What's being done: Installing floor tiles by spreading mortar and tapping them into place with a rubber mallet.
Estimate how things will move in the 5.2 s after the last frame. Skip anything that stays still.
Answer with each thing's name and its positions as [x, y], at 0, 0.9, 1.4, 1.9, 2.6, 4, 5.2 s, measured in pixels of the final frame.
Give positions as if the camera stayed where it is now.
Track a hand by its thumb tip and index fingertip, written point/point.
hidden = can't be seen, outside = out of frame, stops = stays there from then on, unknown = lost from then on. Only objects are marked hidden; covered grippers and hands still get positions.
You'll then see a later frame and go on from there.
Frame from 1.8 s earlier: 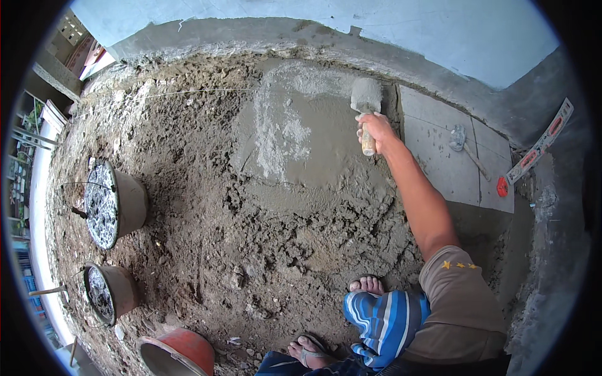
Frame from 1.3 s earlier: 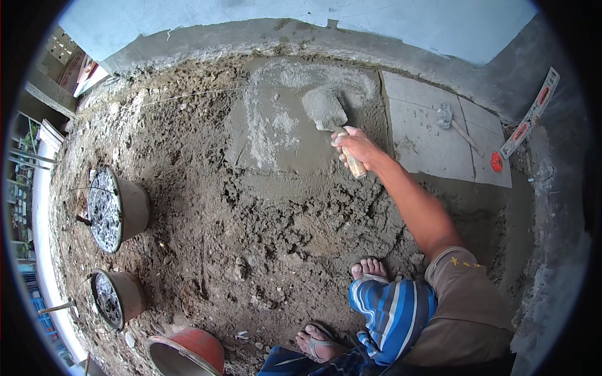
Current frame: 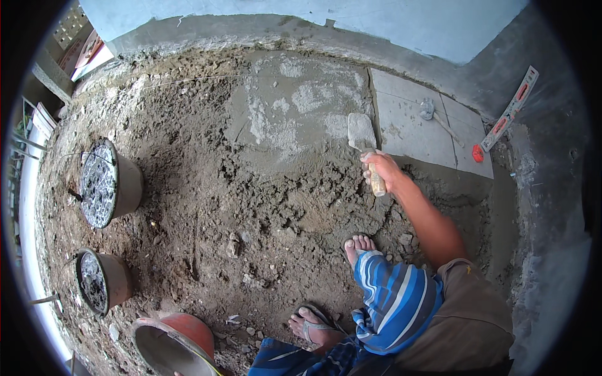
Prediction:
steel trowel with wooden handle: [366, 147] [349, 168] [300, 123] [172, 311] [181, 365] stops
left hand: [178, 374]/outside [176, 373]/outside [177, 372]/outside outside outside outside outside
right hand: [361, 163]/[360, 159] [341, 184]/[343, 181] [291, 136]/[295, 136] [198, 340]/[177, 318] [470, 197]/[464, 185] outside outside

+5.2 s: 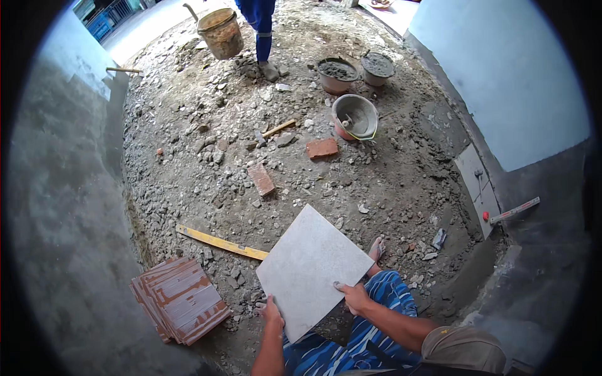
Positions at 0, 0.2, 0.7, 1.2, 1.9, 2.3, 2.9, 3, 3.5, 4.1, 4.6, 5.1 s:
square ceramic floor tile: [312, 271] [395, 235] [468, 161] [449, 132] [440, 136] [440, 137] [439, 137] [439, 137] [438, 137] [442, 136] stops
left hand: [272, 295]/[273, 300] [332, 256]/[324, 264] [441, 149]/[426, 148] [426, 117]/[415, 115] [425, 120]/[417, 118] [426, 120]/[420, 118] [426, 120]/[419, 118] [426, 120]/[420, 118] [425, 120]/[419, 118] [431, 117]/[425, 115] [434, 117]/[428, 115] [438, 114]/[431, 111]
right hand: [336, 287]/[335, 282] [412, 270]/[406, 267] [484, 223]/[465, 226] [464, 185]/[449, 187] [443, 172]/[441, 173] [444, 172]/[440, 175] [444, 171]/[440, 174] [443, 172]/[440, 174] [443, 171]/[441, 174] [445, 169]/[443, 170] [448, 168]/[447, 169] [447, 167]/[447, 167]

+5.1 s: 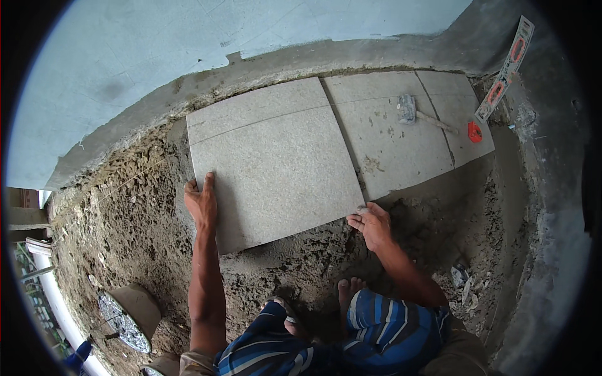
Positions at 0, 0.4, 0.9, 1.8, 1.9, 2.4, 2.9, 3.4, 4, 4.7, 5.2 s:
rubber mallet: [420, 115] [420, 115] [420, 115] [420, 115] [420, 115] [416, 117] [390, 160] [345, 168] [334, 190] [338, 182] [329, 171]
left hand: [210, 173]/[200, 181] [209, 172]/[197, 181] [210, 170]/[197, 180] [230, 179]/[208, 166] [238, 182]/[216, 163] [311, 233]/[311, 185] [309, 234]/[309, 178] [305, 232]/[307, 173] [303, 231]/[299, 172] [307, 228]/[293, 166] [304, 203]/[271, 154]
right hand: [361, 210]/[359, 206] [360, 210]/[363, 209] [361, 207]/[360, 208] [379, 185]/[381, 185] [389, 174]/[391, 173] [428, 134]/[431, 127] [396, 186]/[397, 180] [356, 194]/[360, 181] [346, 212]/[350, 202] [354, 205]/[356, 194] [343, 198]/[342, 177]

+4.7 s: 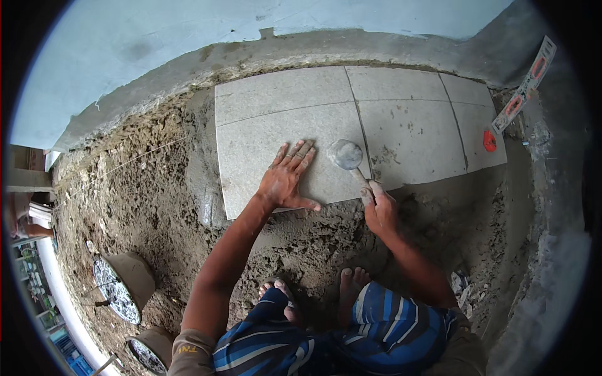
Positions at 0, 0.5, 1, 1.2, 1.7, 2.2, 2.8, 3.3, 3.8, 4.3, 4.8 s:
rubber mallet: [355, 168] [348, 156] [302, 145] [287, 131] [244, 84] [237, 109] [265, 126] [271, 134] [290, 138] [277, 138] [281, 139]
left hand: [318, 211]/[312, 147] [318, 185]/[291, 133] [293, 175]/[248, 132] [293, 169]/[240, 134] [293, 166]/[239, 133] [285, 165]/[238, 132] [285, 162]/[233, 133] [291, 182]/[239, 146] unknown
right hand: [367, 194]/[370, 183] [358, 184]/[359, 163] [328, 169]/[326, 149] [315, 154]/[313, 136] [279, 108]/[274, 90] [267, 132]/[268, 117] [294, 146]/[294, 130] [301, 151]/[293, 133] [313, 160]/[306, 139] [308, 158]/[301, 136] [312, 163]/[307, 143]

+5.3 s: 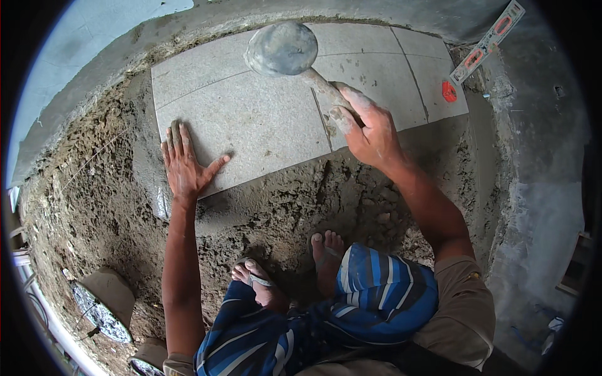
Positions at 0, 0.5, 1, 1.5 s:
rubber mallet: [307, 72] [258, 156] [224, 121] [194, 64]
left hand: [227, 158]/[180, 124] [222, 154]/[180, 122] [220, 147]/[181, 125] [220, 148]/[180, 124]
right hand: [340, 115]/[337, 89] [291, 171]/[284, 151] [261, 137]/[249, 114] [244, 96]/[236, 72]

